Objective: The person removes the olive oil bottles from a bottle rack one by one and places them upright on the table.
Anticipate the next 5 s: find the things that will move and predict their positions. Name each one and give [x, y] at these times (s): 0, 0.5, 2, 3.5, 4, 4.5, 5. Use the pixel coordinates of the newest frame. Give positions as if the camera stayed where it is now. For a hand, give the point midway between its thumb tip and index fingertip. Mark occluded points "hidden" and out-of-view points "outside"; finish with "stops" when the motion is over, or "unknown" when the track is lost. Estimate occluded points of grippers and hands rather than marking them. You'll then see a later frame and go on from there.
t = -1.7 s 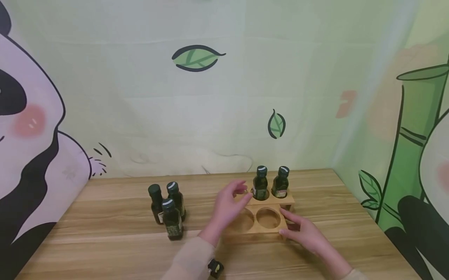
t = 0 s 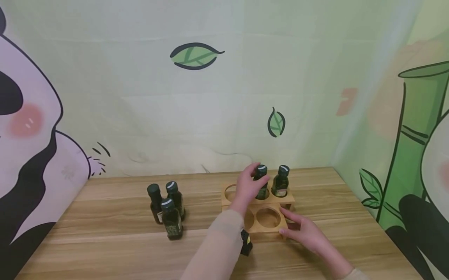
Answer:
dark olive oil bottle with green label: [261, 182] [261, 182] [263, 181] [232, 207] [213, 212] [198, 220] [177, 229]
left hand: [259, 166] [258, 167] [259, 162] [229, 185] [212, 191] [197, 198] [178, 204]

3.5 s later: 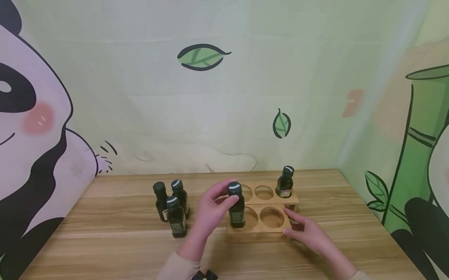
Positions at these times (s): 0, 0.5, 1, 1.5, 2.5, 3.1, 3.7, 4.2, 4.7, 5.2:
dark olive oil bottle with green label: [236, 206] [218, 211] [203, 219] [182, 226] [155, 226] [156, 220] stops
left hand: [234, 184] [216, 190] [202, 197] [183, 203] [158, 204] [159, 201] [159, 199] [158, 197] [148, 192] [143, 186]

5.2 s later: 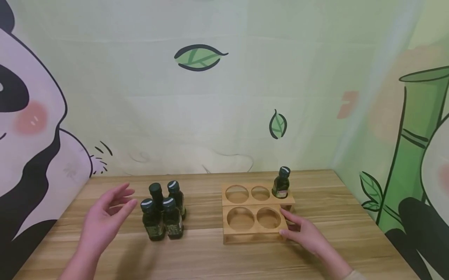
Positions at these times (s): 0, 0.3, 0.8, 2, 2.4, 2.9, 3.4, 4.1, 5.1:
left hand: [139, 187] [149, 188] [181, 188] [249, 189] [261, 184] [269, 177] [273, 174] [275, 168] [279, 169]

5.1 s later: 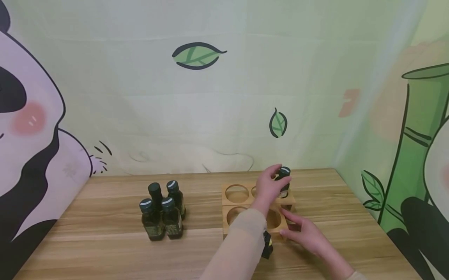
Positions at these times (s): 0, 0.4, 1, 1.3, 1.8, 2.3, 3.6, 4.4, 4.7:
dark olive oil bottle with pale label: [283, 183] [284, 184] [283, 184] [282, 181] [280, 179] [274, 186] [247, 208] [214, 220] [202, 227]
left hand: [279, 168] [282, 170] [279, 170] [278, 166] [272, 160] [269, 164] [244, 183] [212, 194] [201, 200]

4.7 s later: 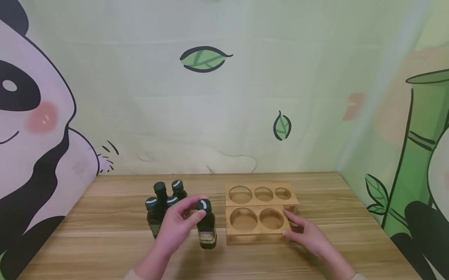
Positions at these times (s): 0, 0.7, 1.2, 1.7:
dark olive oil bottle with pale label: [206, 226] [173, 237] [164, 235] hidden
left hand: [205, 199] [174, 210] [165, 211] unknown

